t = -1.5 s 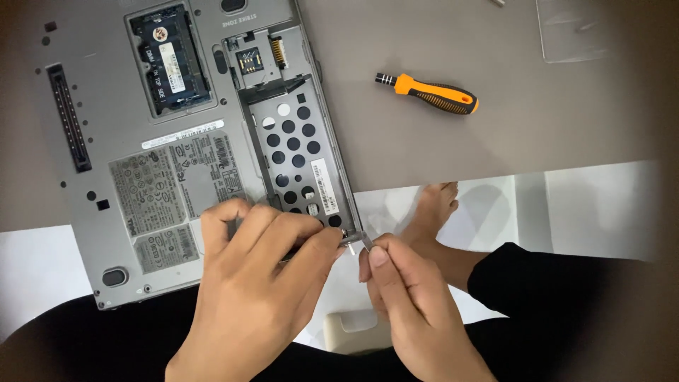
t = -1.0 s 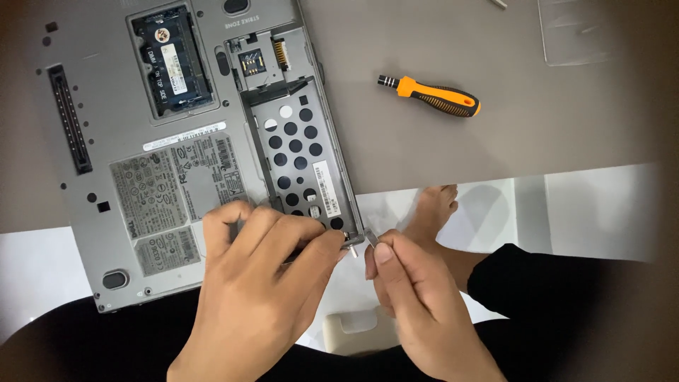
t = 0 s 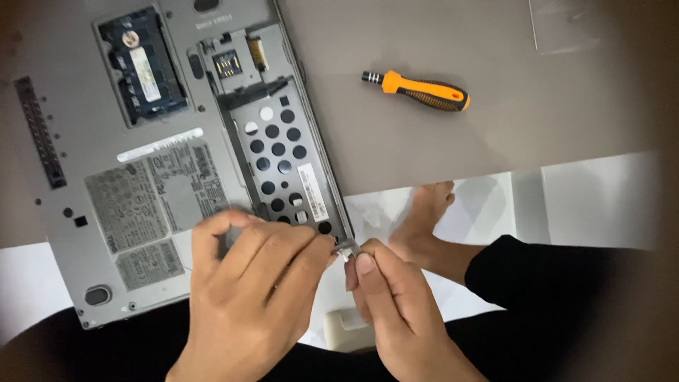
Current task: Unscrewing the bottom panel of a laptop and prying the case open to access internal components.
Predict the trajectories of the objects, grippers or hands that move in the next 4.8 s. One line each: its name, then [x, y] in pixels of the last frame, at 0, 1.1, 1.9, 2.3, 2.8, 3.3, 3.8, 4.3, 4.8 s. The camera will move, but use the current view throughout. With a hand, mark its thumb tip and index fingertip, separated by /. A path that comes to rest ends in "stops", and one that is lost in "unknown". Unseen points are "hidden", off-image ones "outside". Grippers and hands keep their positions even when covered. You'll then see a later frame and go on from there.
gray laptop: [157, 125] [156, 124] [159, 126] [158, 126] [159, 125] [158, 128] [159, 126] [159, 124] [153, 106]
metal tweezers: [354, 251] [360, 240] [358, 238] [356, 236] [355, 235] [352, 231] [353, 229] [354, 228] [414, 130]
left hand: [321, 233]/[325, 248] [314, 231]/[326, 245] [303, 228]/[331, 244] [309, 227]/[331, 244] [309, 224]/[330, 241] [308, 229]/[330, 240] [312, 227]/[332, 242] [313, 225]/[332, 242] [302, 230]/[320, 248]
right hand: [365, 258]/[353, 295] [370, 251]/[367, 291] [368, 245]/[367, 285] [363, 239]/[374, 283] [365, 239]/[371, 273] [360, 234]/[374, 274] [359, 237]/[371, 272] [364, 236]/[375, 263] [370, 234]/[401, 266]

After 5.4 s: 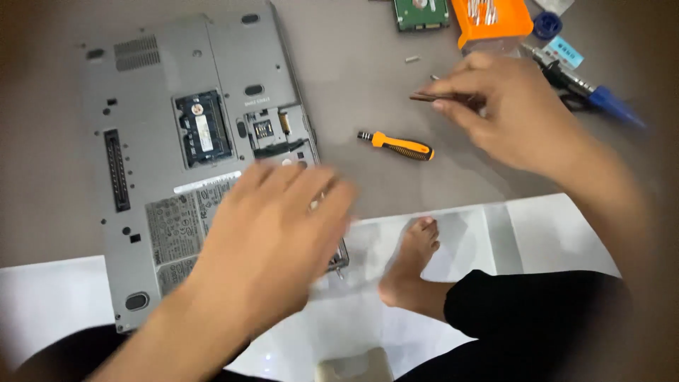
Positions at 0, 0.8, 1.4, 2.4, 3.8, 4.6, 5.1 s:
gray laptop: [196, 159] [196, 159] [196, 159] [196, 159] [196, 159] [213, 151] [213, 151]
orange and black screwdriver: [397, 145] [376, 106] [377, 113] [574, 111] [415, 300] [362, 305] [359, 307]
metal tweezers: [446, 98] [411, 94] outside [521, 16] stops
left hand: [323, 210]/[326, 216] [352, 98]/[354, 91] [359, 111]/[360, 96] [412, 50]/[409, 53] [314, 286]/[316, 271] [309, 265]/[311, 271] [305, 265]/[309, 273]
right hand: [437, 104]/[417, 94] [420, 103]/[415, 90] outside [564, 103]/[559, 87] [364, 297]/[368, 287] [342, 274]/[345, 291] [341, 273]/[348, 290]

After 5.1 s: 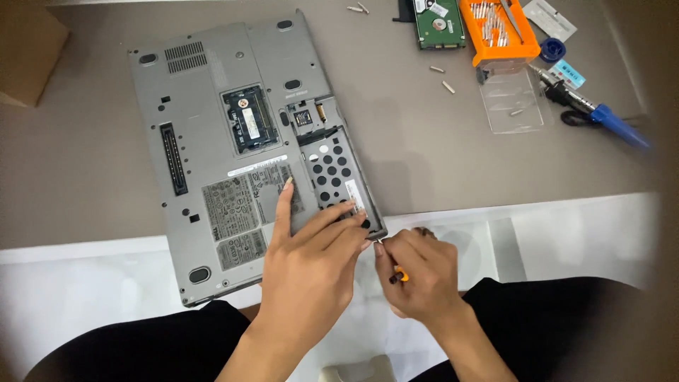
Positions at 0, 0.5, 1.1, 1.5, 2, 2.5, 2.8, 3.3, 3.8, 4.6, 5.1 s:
orange and black screwdriver: [402, 275] [434, 291] [458, 297] [452, 268] [453, 266] [644, 56] [607, 58] [586, 59] [584, 66] stops
silver screwdriver bit: [380, 242] [403, 261] [412, 265] [414, 253] [419, 249] hidden hidden hidden hidden hidden hidden
left hand: [355, 237]/[359, 243] [365, 238]/[369, 232] [413, 272]/[416, 266] [403, 254]/[411, 245] [414, 249]/[420, 243] [509, 35]/[513, 38] [498, 11]/[501, 10] [496, 25]/[496, 30] [459, 34]/[483, 36] [489, 32]/[487, 38] [488, 40]/[495, 26]
right hand: [384, 244]/[391, 260] [406, 265]/[400, 274] [415, 275]/[424, 285] [431, 266]/[422, 268] [440, 265]/[423, 268] [609, 46]/[597, 65] [585, 46]/[579, 48] [564, 47]/[557, 55] [565, 55]/[558, 62] [564, 61]/[556, 67] [567, 62]/[559, 69]

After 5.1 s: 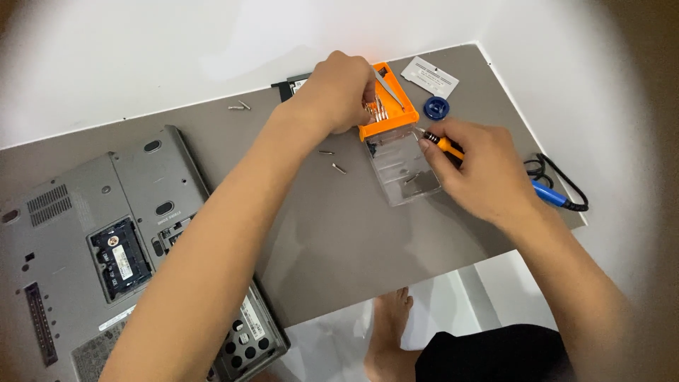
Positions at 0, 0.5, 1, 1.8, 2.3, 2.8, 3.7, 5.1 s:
orange and black screwdriver: [449, 147] [449, 148] [451, 150] [455, 149] [455, 152] [378, 270] outside outside
silver screwdriver bit: outside outside outside outside outside outside [256, 365] [268, 361]
left hand: [364, 120]/[367, 107] [364, 118]/[366, 107] [353, 104]/[356, 96] [358, 112]/[361, 105] [349, 102]/[351, 97] outside/[201, 339] outside/[195, 342] outside/[180, 348]
right hand: [427, 144]/[426, 147] [426, 144]/[427, 148] [427, 145]/[427, 145] [431, 146]/[433, 150] [431, 149]/[429, 150] [329, 289]/[336, 287] [248, 380]/outside [264, 374]/outside

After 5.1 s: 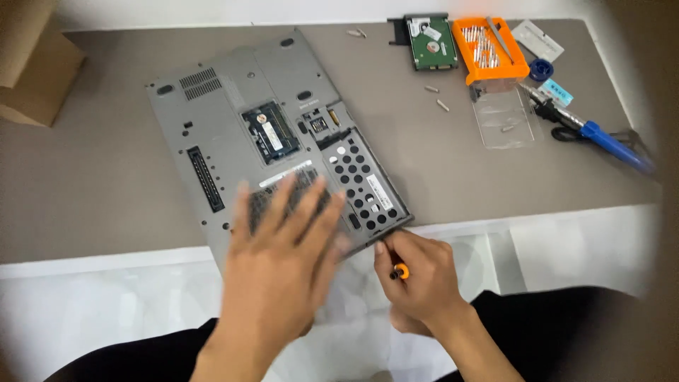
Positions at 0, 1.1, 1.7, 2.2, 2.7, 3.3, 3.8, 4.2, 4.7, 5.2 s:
gray laptop: [274, 159] [274, 164] [274, 164] [274, 164] [274, 164] [274, 164] [271, 167] [265, 158] [267, 123] [314, 86]
orange and black screwdriver: [402, 271] [444, 274] [430, 255] [410, 260] [390, 256] [416, 233] [400, 239] [414, 238] [410, 236] [458, 208]
silver screwdriver bit: [381, 240] [406, 247] [408, 251] [389, 258] [357, 248] [367, 242] [373, 237] [389, 239] [410, 221] [449, 228]
left hand: [343, 242]/[344, 196] [402, 253]/[402, 246] [404, 259]/[408, 249] [385, 266]/[396, 261] [343, 254]/[353, 237] [345, 243]/[333, 187] [227, 306]/[230, 263] [276, 319]/[184, 250] [309, 292]/[222, 232] [439, 235]/[412, 174]
right hand: [382, 246]/[397, 266] [401, 250]/[400, 250] [408, 252]/[404, 236] [389, 259]/[387, 243] [363, 267]/[357, 242] [388, 235]/[383, 223] [362, 257]/[364, 220] [372, 254]/[381, 234] [369, 247]/[382, 238] [426, 208]/[427, 182]

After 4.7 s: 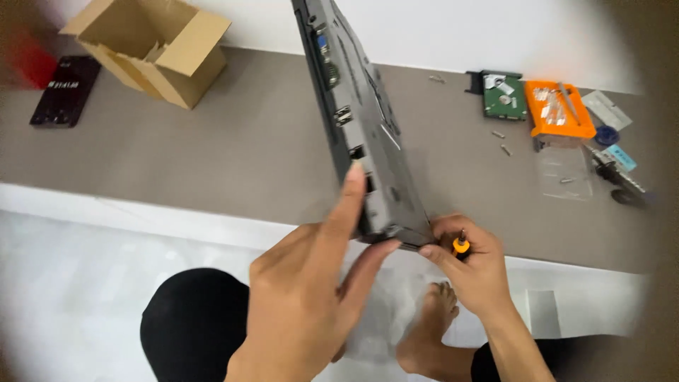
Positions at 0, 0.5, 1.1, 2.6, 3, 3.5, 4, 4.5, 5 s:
gray laptop: [366, 127] [408, 106] [456, 90] [481, 92] [469, 89] [467, 87] [472, 89] stops
orange and black screwdriver: [462, 245] [510, 231] [616, 220] [597, 242] [558, 240] [574, 241] [578, 238] [583, 235] [561, 154]
silver screwdriver bit: [464, 232] [504, 233] [604, 236] [581, 265] [525, 252] [548, 259] [550, 258] [553, 251] hidden
left hand: [394, 240]/[356, 176] [506, 211]/[498, 157] [531, 201]/[539, 149] [532, 194]/[546, 153] [525, 189]/[531, 156] [520, 192]/[526, 156] [515, 186]/[524, 155] [528, 187]/[534, 152] [511, 187]/[533, 150]
right hand: [422, 248]/[435, 243] [480, 225]/[482, 205] [538, 201]/[551, 161] [550, 195]/[564, 172] [523, 208]/[544, 160] [530, 202]/[543, 161] [534, 196]/[546, 159] [538, 190]/[551, 160] [551, 154]/[553, 148]

